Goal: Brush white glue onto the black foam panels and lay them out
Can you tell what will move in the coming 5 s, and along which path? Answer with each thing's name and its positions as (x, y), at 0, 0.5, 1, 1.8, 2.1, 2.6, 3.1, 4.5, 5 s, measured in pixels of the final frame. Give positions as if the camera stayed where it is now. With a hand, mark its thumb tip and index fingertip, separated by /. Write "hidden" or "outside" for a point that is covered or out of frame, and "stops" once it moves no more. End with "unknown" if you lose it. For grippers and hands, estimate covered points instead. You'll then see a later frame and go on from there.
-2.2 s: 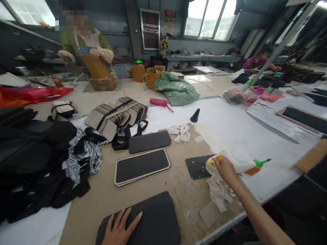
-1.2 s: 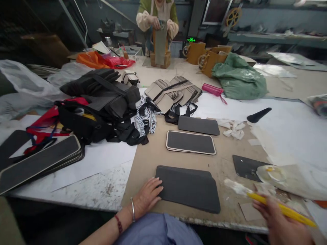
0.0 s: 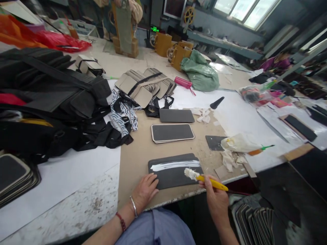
yellow-handled glue brush: (204, 180) (179, 185) (221, 182) (177, 180) (175, 176) (181, 181) (209, 185) (205, 179) (205, 179)
left hand: (156, 188)/(159, 182) (149, 187)/(154, 187) (150, 186)/(154, 185) (152, 182)/(152, 182) (151, 179)/(150, 183) (149, 179)/(148, 183) (151, 178)/(148, 183) (149, 179)/(150, 173) (148, 179)/(150, 169)
right hand: (207, 177)/(205, 176) (182, 182)/(180, 183) (222, 179)/(221, 180) (180, 177)/(179, 177) (174, 175)/(173, 173) (185, 181)/(182, 180) (208, 186)/(205, 181) (202, 181)/(201, 176) unknown

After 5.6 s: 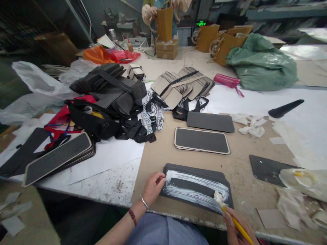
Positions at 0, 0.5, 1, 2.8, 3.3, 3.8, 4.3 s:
yellow-handled glue brush: (231, 216) (222, 210) (252, 209) hidden (112, 179) (144, 172) (212, 191)
black foam panel: (195, 189) (195, 189) (194, 191) (142, 171) (118, 160) (111, 162) (109, 169)
left hand: (165, 178)/(165, 178) (165, 182)/(161, 190) (164, 184)/(165, 190) (117, 178)/(120, 183) (101, 178)/(105, 183) (87, 181)/(95, 180) (84, 163)/(86, 163)
right hand: (225, 218)/(225, 210) (219, 210)/(217, 204) (255, 207)/(252, 204) unknown

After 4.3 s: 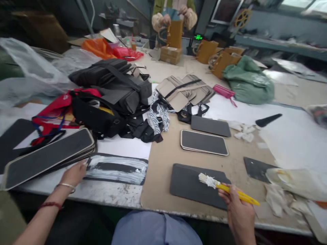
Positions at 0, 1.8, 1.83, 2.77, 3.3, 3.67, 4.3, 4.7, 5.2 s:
yellow-handled glue brush: (226, 189) hidden hidden (267, 197) (204, 200) (246, 215) (249, 212) (201, 186) (238, 204)
left hand: (89, 161)/(90, 161) (184, 197)/(188, 187) (184, 197)/(188, 188) (184, 193)/(188, 188) (175, 184)/(184, 185) (184, 195)/(186, 187) (183, 197)/(186, 186) (184, 195)/(183, 191) (184, 194)/(184, 190)

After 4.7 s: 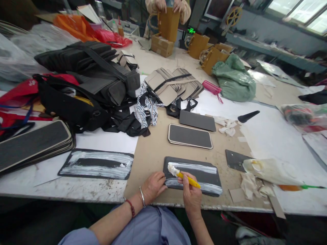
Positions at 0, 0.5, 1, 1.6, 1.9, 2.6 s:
yellow-handled glue brush: (183, 176) (215, 190) (221, 194) (216, 191) (210, 191) (213, 186)
left hand: (167, 186)/(167, 182) (167, 185)/(168, 181) (172, 184)/(167, 181) (166, 179)/(166, 172) (170, 178)/(170, 175) (165, 175)/(164, 181)
right hand: (186, 178)/(182, 174) (220, 190)/(215, 189) (221, 195)/(218, 188) (211, 194)/(209, 185) (204, 195)/(204, 186) (214, 184)/(210, 183)

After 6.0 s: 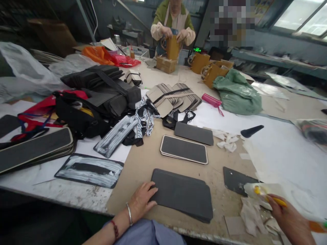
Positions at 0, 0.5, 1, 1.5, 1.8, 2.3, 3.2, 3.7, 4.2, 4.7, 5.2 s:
yellow-handled glue brush: (271, 197) (220, 202) (182, 188) (180, 199) (178, 207) (210, 223) (187, 198) (166, 197) (192, 200) (202, 216) (211, 205)
left hand: (153, 201)/(157, 191) (152, 204)/(158, 193) (152, 204)/(157, 193) (151, 201)/(157, 193) (148, 185)/(156, 186) (149, 194)/(156, 195) (151, 197)/(146, 197) (151, 195)/(147, 198) (152, 196)/(147, 198) (153, 197)/(145, 198) (149, 195)/(151, 184)
right hand: (265, 196)/(267, 198) (225, 200)/(221, 199) (186, 186)/(185, 186) unknown

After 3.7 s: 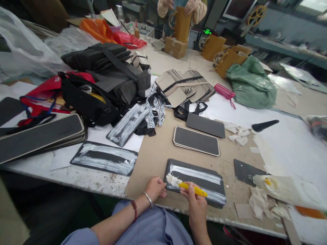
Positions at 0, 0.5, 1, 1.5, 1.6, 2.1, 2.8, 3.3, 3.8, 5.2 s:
yellow-handled glue brush: (186, 186) (210, 189) (223, 204) (230, 195) (219, 195) (202, 193) (199, 194) (208, 181) (229, 208) hidden
black foam panel: (195, 182) (195, 182) (195, 182) (194, 181) (195, 183) (199, 184) (199, 184) (195, 183) (196, 184) (188, 175)
left hand: (167, 183)/(165, 185) (169, 184)/(164, 186) (171, 185)/(163, 185) (167, 183)/(167, 173) (167, 182)/(167, 173) (166, 183)/(171, 174) (173, 176)/(172, 179) (171, 175)/(169, 178) stops
right hand: (192, 184)/(188, 184) (213, 189)/(209, 187) (225, 207)/(222, 199) (224, 199)/(223, 190) (219, 198)/(217, 188) (199, 198)/(198, 189) (196, 198)/(195, 189) (213, 181)/(206, 179) (227, 210)/(225, 202) unknown

